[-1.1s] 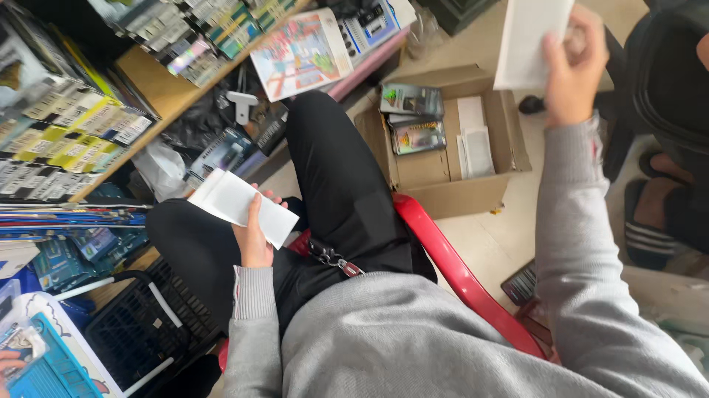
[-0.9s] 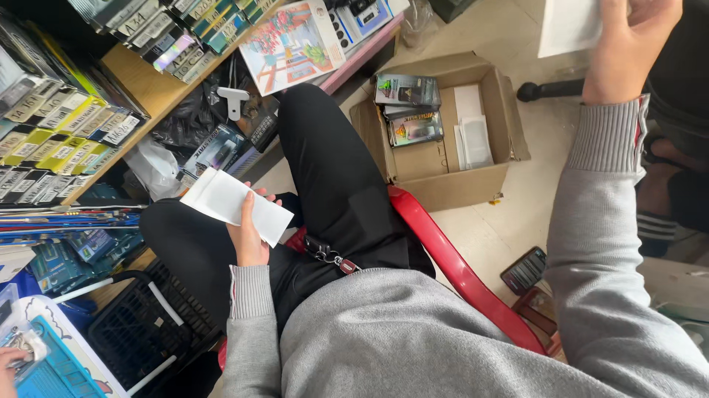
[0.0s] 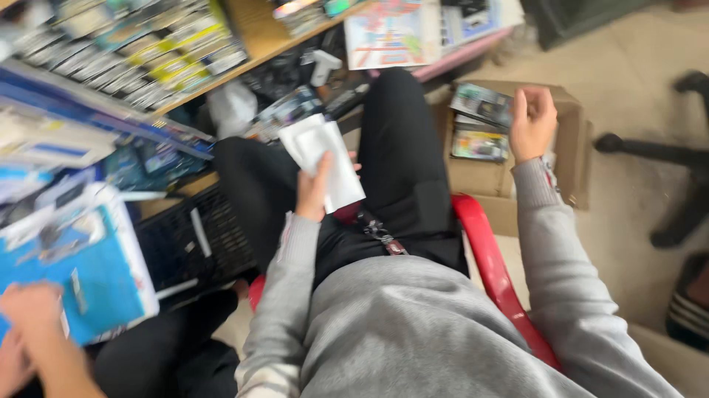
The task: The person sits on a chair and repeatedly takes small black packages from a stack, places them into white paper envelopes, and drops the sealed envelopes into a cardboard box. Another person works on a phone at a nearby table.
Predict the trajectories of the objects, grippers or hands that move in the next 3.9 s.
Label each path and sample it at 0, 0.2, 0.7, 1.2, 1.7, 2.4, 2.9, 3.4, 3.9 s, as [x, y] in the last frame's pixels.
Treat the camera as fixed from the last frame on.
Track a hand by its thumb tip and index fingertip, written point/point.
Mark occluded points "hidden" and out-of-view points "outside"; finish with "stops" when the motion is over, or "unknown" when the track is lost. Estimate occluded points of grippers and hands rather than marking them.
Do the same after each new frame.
stack of white paper envelopes: [322, 161] [323, 162] [338, 163] [342, 164] [344, 167] [345, 171] [341, 159] [331, 164] [311, 161]
black screen protector: hidden hidden hidden hidden hidden [365, 127] [399, 82] [348, 137] [314, 136]
left hand: [333, 152]/[337, 148] [359, 147]/[351, 152] [351, 160]/[356, 166] [333, 151]/[356, 169] [335, 151]/[363, 172] [347, 158]/[360, 177] [346, 152]/[361, 161] [326, 144]/[359, 156] [290, 139]/[327, 138]
right hand: [519, 100]/[517, 100] [393, 93]/[387, 88] [350, 131]/[351, 126] [358, 132]/[361, 137] [358, 144]/[357, 140] [373, 114]/[373, 111] [420, 71]/[423, 66] [362, 114]/[360, 102] [322, 172]/[304, 147]

